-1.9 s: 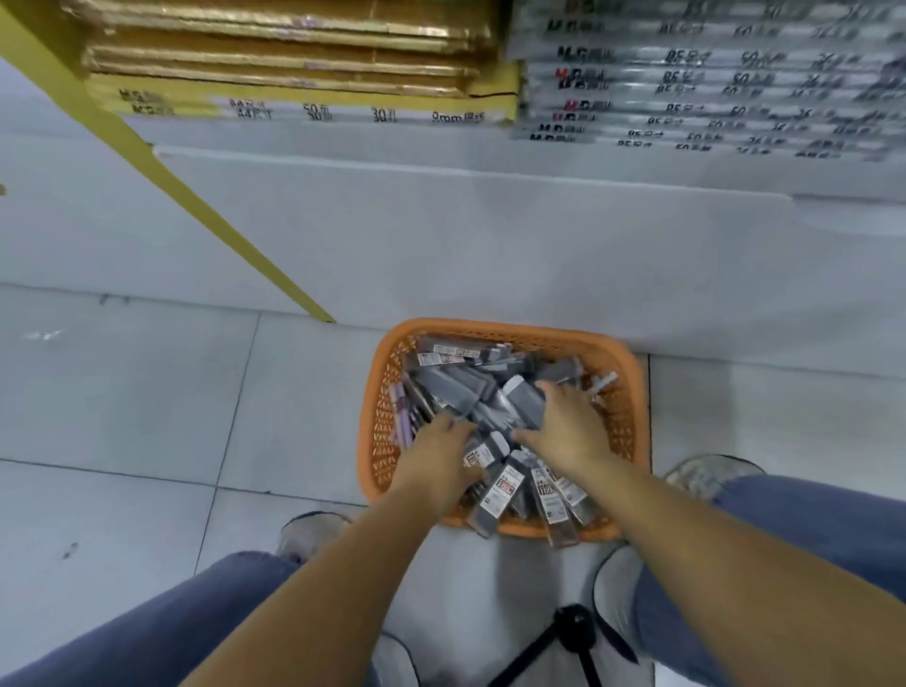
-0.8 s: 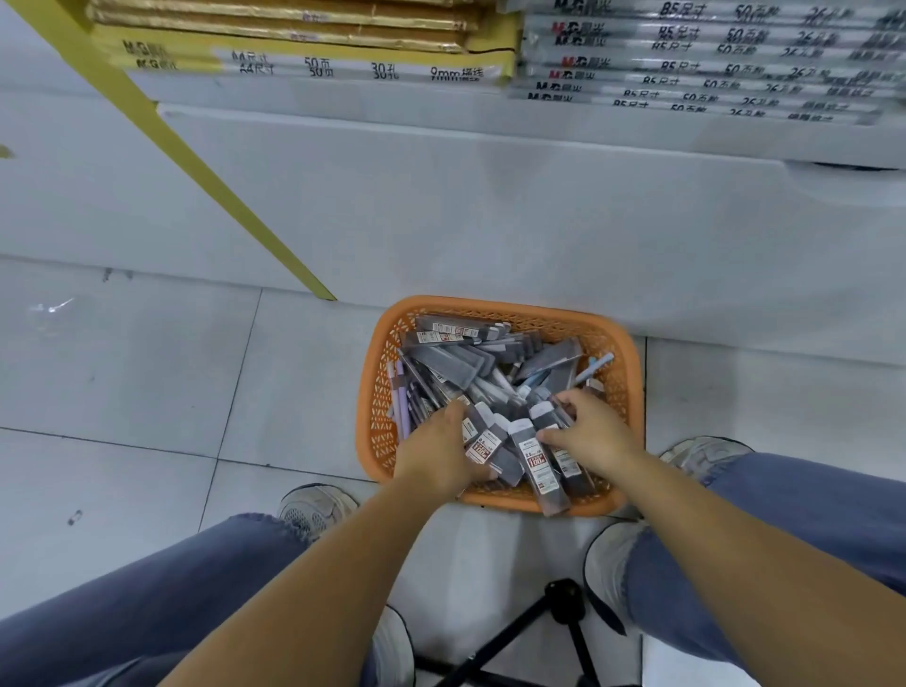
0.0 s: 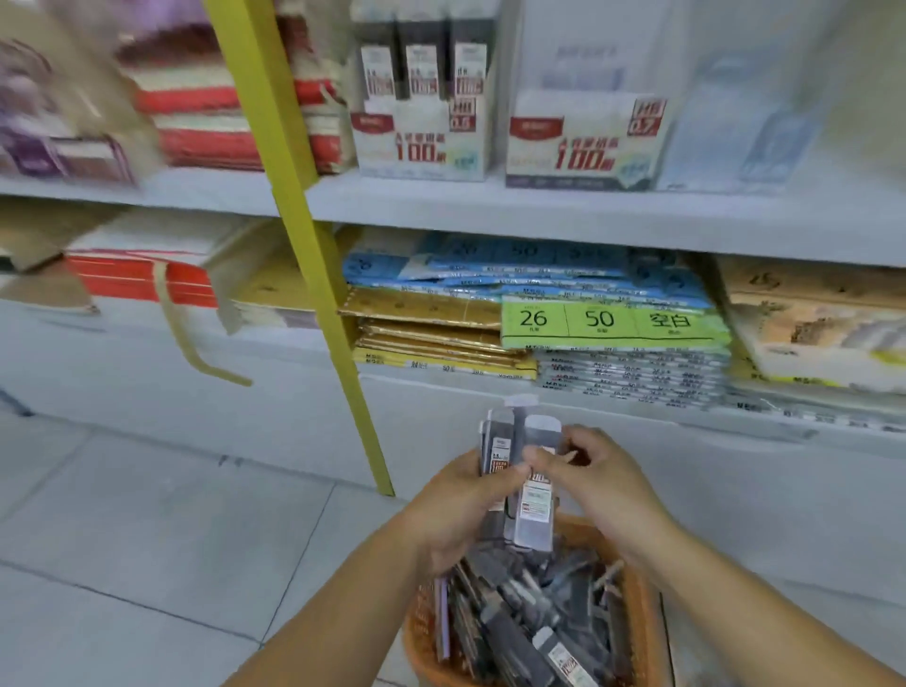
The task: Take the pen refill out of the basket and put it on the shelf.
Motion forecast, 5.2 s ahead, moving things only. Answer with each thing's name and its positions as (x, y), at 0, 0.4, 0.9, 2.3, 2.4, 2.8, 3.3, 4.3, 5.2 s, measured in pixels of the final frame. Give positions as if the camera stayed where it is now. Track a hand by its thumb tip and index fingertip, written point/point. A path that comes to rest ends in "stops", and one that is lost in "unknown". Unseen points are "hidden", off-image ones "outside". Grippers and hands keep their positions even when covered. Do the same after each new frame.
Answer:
pencil lead refill case, white cap: (537, 484) (520, 328) outside (332, 57) (332, 57) (332, 57) hidden hidden hidden
pencil lead refill case, white cap: (518, 432) (478, 315) (328, 176) (373, 105) (370, 106) outside (349, 42) (367, 76) (367, 76)
pencil lead refill case, grey cap: hidden hidden hidden (311, 178) (299, 180) (267, 155) (285, 161) (327, 117) outside
pencil lead refill case, white cap: hidden hidden hidden hidden hidden hidden hidden (300, 181) (320, 163)
pencil lead refill case, white cap: hidden hidden hidden hidden hidden hidden hidden (268, 180) (279, 160)
left hand: (530, 467)/(541, 459) (489, 338)/(491, 318) (336, 173)/(350, 166) (319, 161)/(335, 160) (306, 163)/(319, 159) (279, 143)/(293, 125) (293, 147)/(304, 132) (340, 165)/(354, 146) (319, 121)/(335, 128)
right hand: (526, 447)/(543, 457) (537, 282)/(527, 271) outside (340, 7)/outside (352, 16)/outside outside outside (354, 55)/(343, 11) outside

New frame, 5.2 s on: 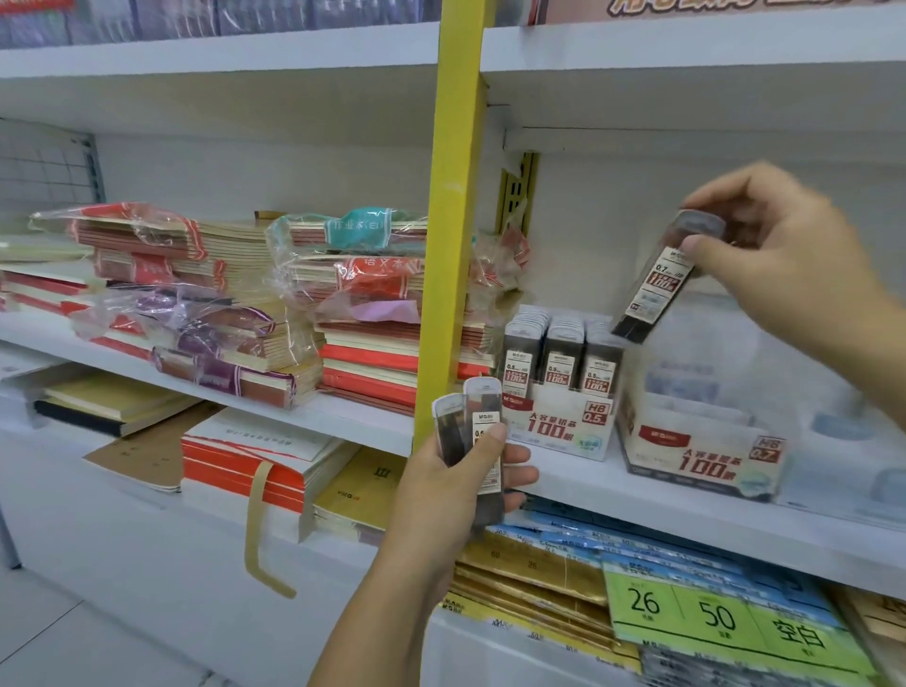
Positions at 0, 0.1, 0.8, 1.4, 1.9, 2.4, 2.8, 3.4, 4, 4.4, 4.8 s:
pencil lead refill case, grey cap: (661, 280) (685, 296) (653, 373) hidden hidden hidden (655, 367) stops
pencil lead refill case, white cap: (486, 446) (511, 449) (593, 464) (643, 405) (544, 316) (520, 372) (523, 369) (523, 369) hidden hidden hidden
pencil lead refill case, white cap: (452, 439) (475, 438) (551, 449) (567, 480) (467, 463) (479, 458) (534, 444) (545, 401) (520, 369) stops
left hand: (499, 421)/(499, 416) (522, 418)/(524, 416) (615, 435)/(616, 439) (610, 436)/(611, 445) (480, 419)/(496, 434) (494, 435)/(502, 416) (526, 436)/(564, 457) (524, 446)/(519, 408) (524, 437)/(511, 375) (535, 512)/(533, 456) outside
right hand: (679, 244)/(679, 211) (694, 262)/(693, 237) (675, 333)/(657, 325) (674, 360)/(668, 343) (565, 286)/(561, 269) (536, 338)/(524, 315) (544, 393)/(525, 388) (584, 361)/(572, 346) (525, 330)/(521, 321) (610, 437)/(587, 410) outside

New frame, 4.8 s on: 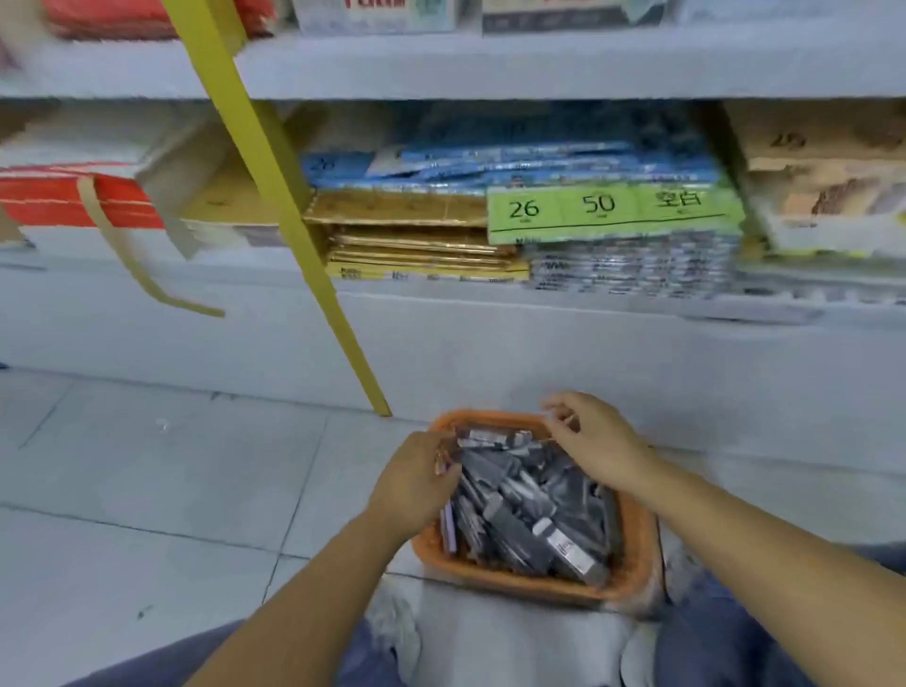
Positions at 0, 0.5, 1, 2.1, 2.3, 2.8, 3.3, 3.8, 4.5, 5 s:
pencil lead refill case, grey cap: hidden hidden hidden (534, 194) (535, 133) (456, 145) (503, 108) outside outside outside
pencil lead refill case, grey cap: hidden hidden hidden hidden hidden hidden (428, 130) outside outside outside
pencil lead refill case, grey cap: hidden hidden hidden (464, 217) (450, 165) (391, 162) (360, 141) outside outside outside
left hand: (457, 463)/(450, 432) (490, 515)/(463, 505) (470, 526)/(466, 520) (530, 220)/(524, 203) (533, 179)/(510, 162) (476, 172)/(449, 148) (459, 142)/(433, 127) outside outside outside
right hand: (546, 417)/(536, 408) (521, 510)/(538, 481) (551, 486)/(554, 483) (543, 241)/(540, 175) (520, 210)/(528, 88) (469, 211)/(466, 102) (517, 169)/(497, 122) outside outside outside

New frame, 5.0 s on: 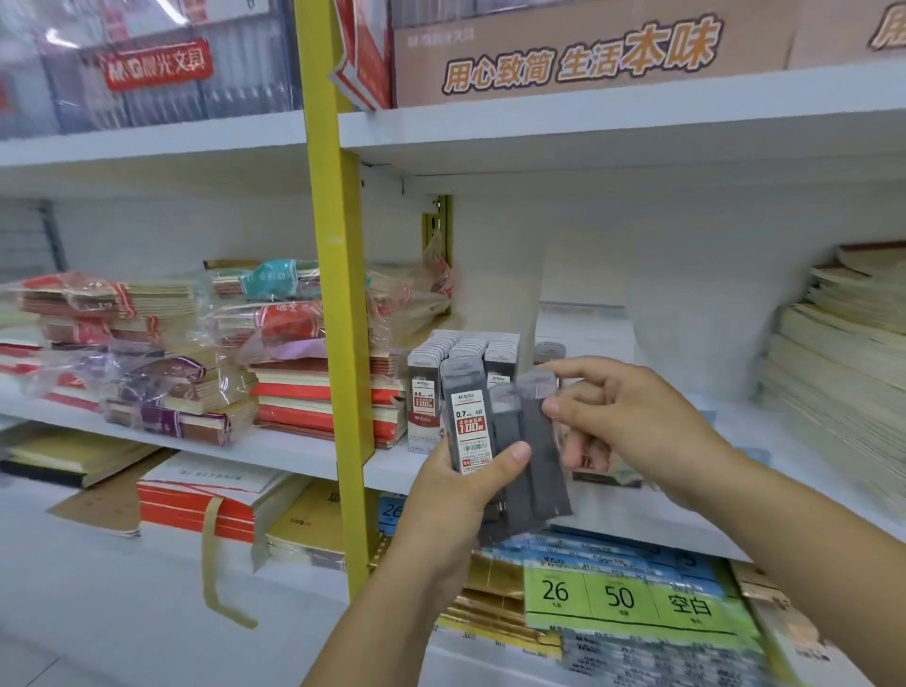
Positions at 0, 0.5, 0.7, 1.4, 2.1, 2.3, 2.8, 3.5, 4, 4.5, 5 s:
pencil lead refill case, grey cap: (544, 445) (570, 386) (570, 345) (541, 364) (527, 365) (527, 365) (527, 365) hidden hidden hidden hidden
pencil lead refill case, grey cap: (510, 460) (512, 439) (501, 435) (487, 439) (511, 456) (524, 451) (531, 439) (540, 357) (540, 380) stops
pencil lead refill case, grey cap: (471, 428) (466, 410) (452, 407) (447, 412) (471, 418) (452, 429) (464, 434) (454, 421) (468, 422) (578, 325) (572, 375)
left hand: (532, 456)/(517, 434) (524, 423)/(505, 411) (510, 419)/(488, 405) (493, 423)/(482, 409) (520, 438)/(514, 427) (511, 455)/(510, 448) (514, 463)/(500, 442) (471, 428)/(470, 469) (485, 436)/(485, 463) (480, 429)/(492, 460) (473, 420)/(492, 428)
right hand: (542, 403)/(530, 375) (583, 347)/(556, 321) (590, 318)/(573, 297) (549, 341)/(550, 323) (511, 401)/(498, 381) (530, 404)/(517, 392) (538, 397)/(538, 379) (542, 322)/(536, 306) (532, 346)/(528, 334) (592, 293)/(595, 283) (565, 356)/(573, 334)

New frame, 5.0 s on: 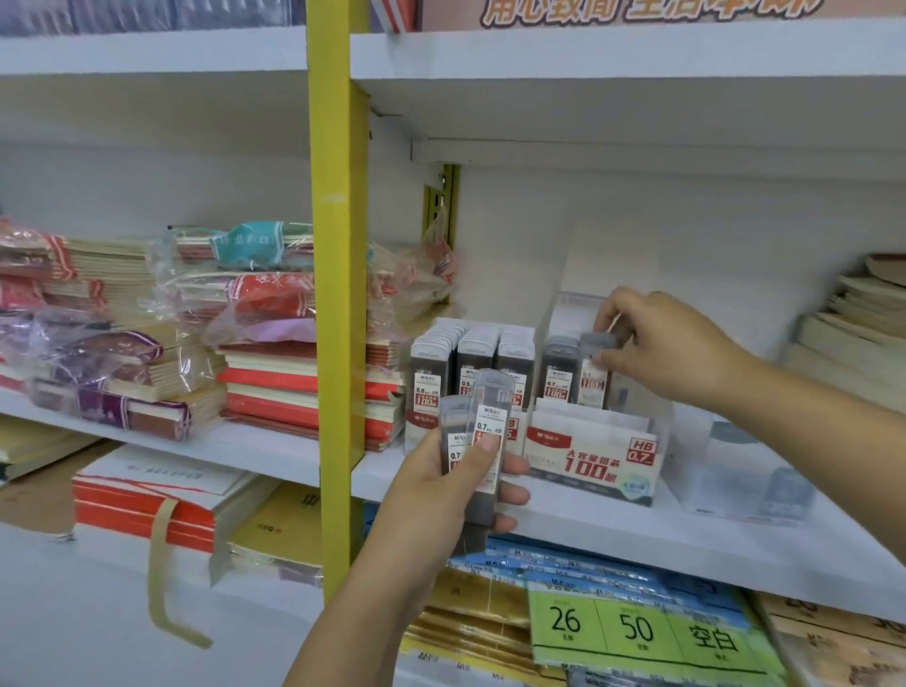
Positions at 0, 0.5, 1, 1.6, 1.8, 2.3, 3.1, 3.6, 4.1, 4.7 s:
pencil lead refill case, grey cap: (488, 443) (518, 448) (607, 354) (596, 383) hidden hidden hidden hidden hidden hidden
pencil lead refill case, grey cap: (457, 453) (481, 461) (490, 447) (506, 444) (543, 446) (607, 369) (597, 377) stops
left hand: (495, 425)/(513, 435) (525, 429)/(534, 423) (497, 432)/(518, 421) (514, 430)/(521, 422) (554, 427)/(557, 417) (571, 455)/(564, 396) outside/(572, 685) outside outside outside
right hand: (587, 354)/(599, 330) (535, 382)/(517, 365) (608, 324)/(606, 300) (571, 344)/(557, 340) (538, 396)/(518, 373) (607, 340)/(613, 322) (661, 656)/(635, 639) outside outside outside

